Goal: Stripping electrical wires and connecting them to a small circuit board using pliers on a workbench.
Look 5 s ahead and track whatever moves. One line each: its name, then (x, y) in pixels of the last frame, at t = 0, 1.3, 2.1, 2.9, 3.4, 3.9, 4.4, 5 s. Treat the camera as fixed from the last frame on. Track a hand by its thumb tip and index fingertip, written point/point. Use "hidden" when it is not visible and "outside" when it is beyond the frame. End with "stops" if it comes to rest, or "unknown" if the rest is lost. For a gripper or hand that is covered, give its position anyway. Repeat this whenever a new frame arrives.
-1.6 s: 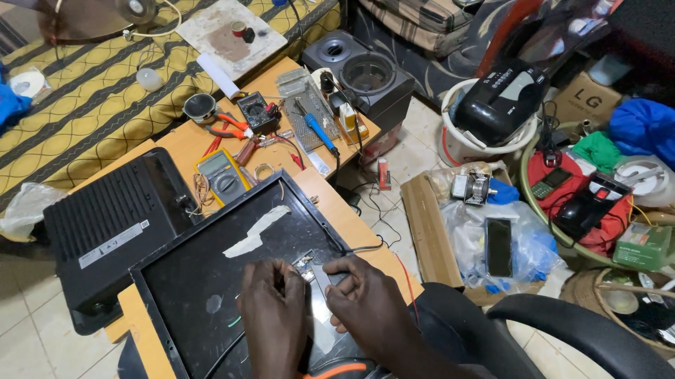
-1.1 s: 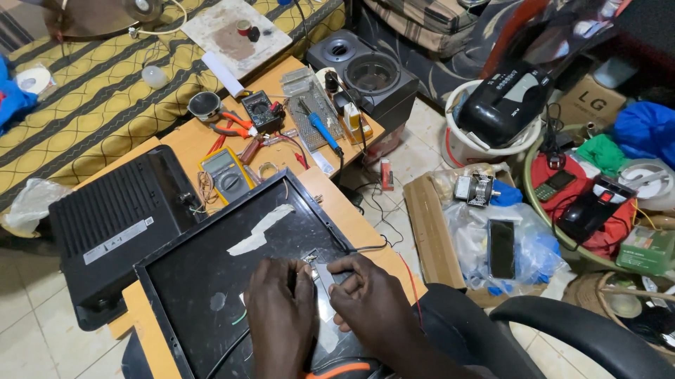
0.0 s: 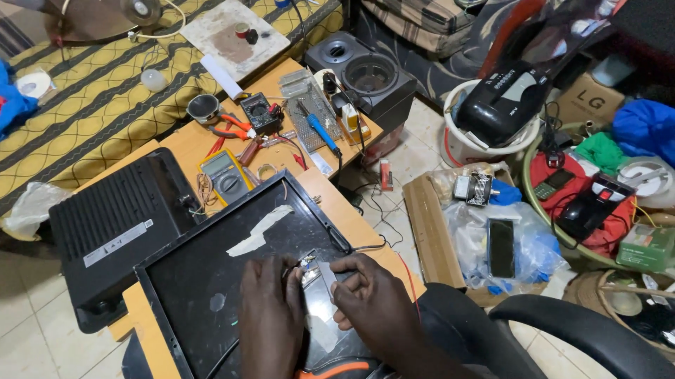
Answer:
flat metal blade: (329, 278) (322, 275) (317, 270) (317, 275) (314, 277) (328, 277) stops
left hand: (295, 272)/(294, 267) (301, 264)/(303, 272) (301, 267)/(305, 276) (301, 269)/(303, 276) (292, 268)/(302, 276) (288, 265)/(299, 273) (313, 269)/(305, 278) (301, 274)/(298, 279)
right hand: (334, 283)/(330, 270) (325, 290)/(326, 271) (321, 279)/(322, 266) (322, 284)/(324, 284) (318, 286)/(323, 286) (331, 286)/(335, 289) (334, 284)/(337, 283) (332, 285)/(333, 279)

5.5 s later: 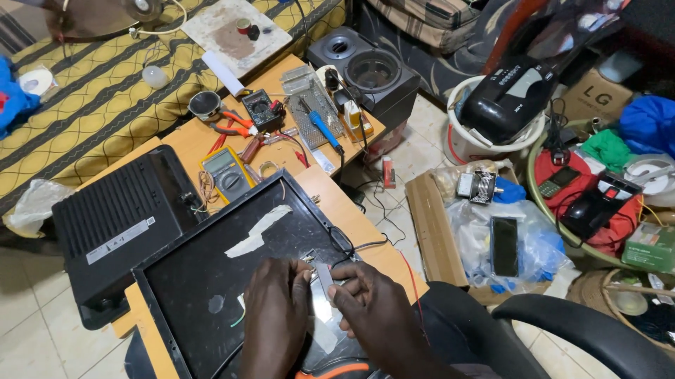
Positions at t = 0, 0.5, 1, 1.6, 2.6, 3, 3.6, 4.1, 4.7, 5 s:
flat metal blade: (326, 278) (330, 277) (325, 277) (322, 275) (318, 273) (315, 274) (306, 317) (309, 328) stops
thick black cable: (230, 356) (231, 355) (232, 354) (232, 353) (233, 352) (232, 352) (211, 375) (212, 375) (225, 357) (229, 354)
thin black wire: (371, 244) (371, 244) (371, 244) (371, 244) (371, 244) (371, 244) (371, 244) (367, 243) (339, 295) (338, 296)
left hand: (302, 274)/(305, 276) (310, 273)/(310, 273) (315, 275)/(313, 278) (313, 273)/(318, 278) (311, 271)/(314, 273) (310, 273)/(315, 275) (255, 269)/(265, 283) (275, 276)/(274, 279) (301, 267)/(299, 262) (297, 270)/(303, 267)
right hand: (332, 285)/(331, 275) (341, 289)/(347, 288) (339, 289)/(340, 294) (334, 286)/(339, 294) (327, 281)/(332, 284) (324, 281)/(332, 287) (330, 324)/(329, 319) (315, 275)/(317, 268) (327, 266)/(325, 257) (331, 260)/(327, 254)

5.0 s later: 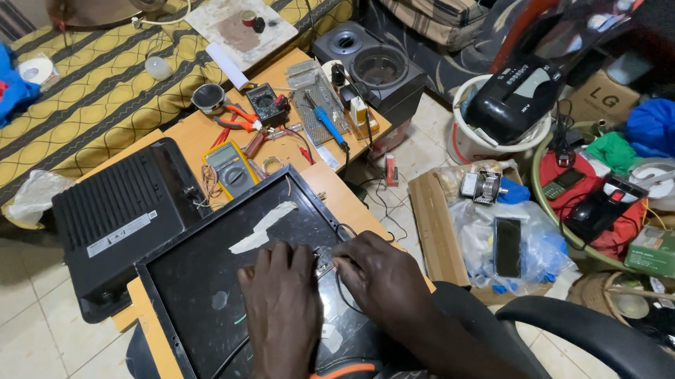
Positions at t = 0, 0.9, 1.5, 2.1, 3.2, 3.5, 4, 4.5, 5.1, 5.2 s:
thick black cable: (232, 354) (218, 372) (234, 353) hidden (226, 363) (224, 365) (247, 340) (256, 330) (249, 334) (249, 337)
thin black wire: (344, 297) (348, 298) (348, 300) (347, 299) (359, 297) (354, 302) (347, 225) (349, 227) (351, 285) (350, 286)
left hand: (302, 270)/(307, 266) (309, 276)/(313, 260) (312, 253)/(309, 263) (311, 276)/(310, 267) (311, 275)/(310, 262) (310, 277)/(311, 271) (215, 282)/(216, 283) (261, 349)/(255, 346) (250, 354)/(245, 366) (235, 358)/(232, 363)
right hand: (337, 261)/(333, 254) (323, 257)/(319, 249) (323, 258)/(313, 252) (322, 258)/(316, 251) (338, 253)/(330, 246) (331, 263)/(325, 260) (314, 271)/(324, 273) (319, 277)/(318, 268) (359, 256)/(357, 251) (357, 258)/(355, 251)

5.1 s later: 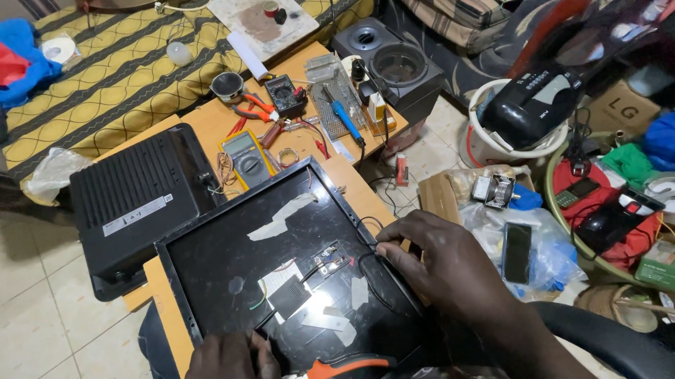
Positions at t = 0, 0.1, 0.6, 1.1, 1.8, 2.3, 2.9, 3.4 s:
thick black cable: (263, 321) (262, 324) (213, 376) (244, 343) stops
thin black wire: (369, 278) (368, 279) (345, 251) (365, 292) (360, 297) stops
left hand: (263, 340)/(257, 352) (246, 344)/(244, 349) (282, 289)/(289, 284) (330, 268)/(325, 262) (333, 265)/(331, 271) (335, 264)/(329, 265) (331, 256)/(331, 263) (348, 266)/(335, 269)
right hand: (382, 249)/(378, 243) (379, 250)/(376, 244) (332, 259)/(340, 258) (356, 250)/(351, 247) (353, 260)/(344, 254) stops

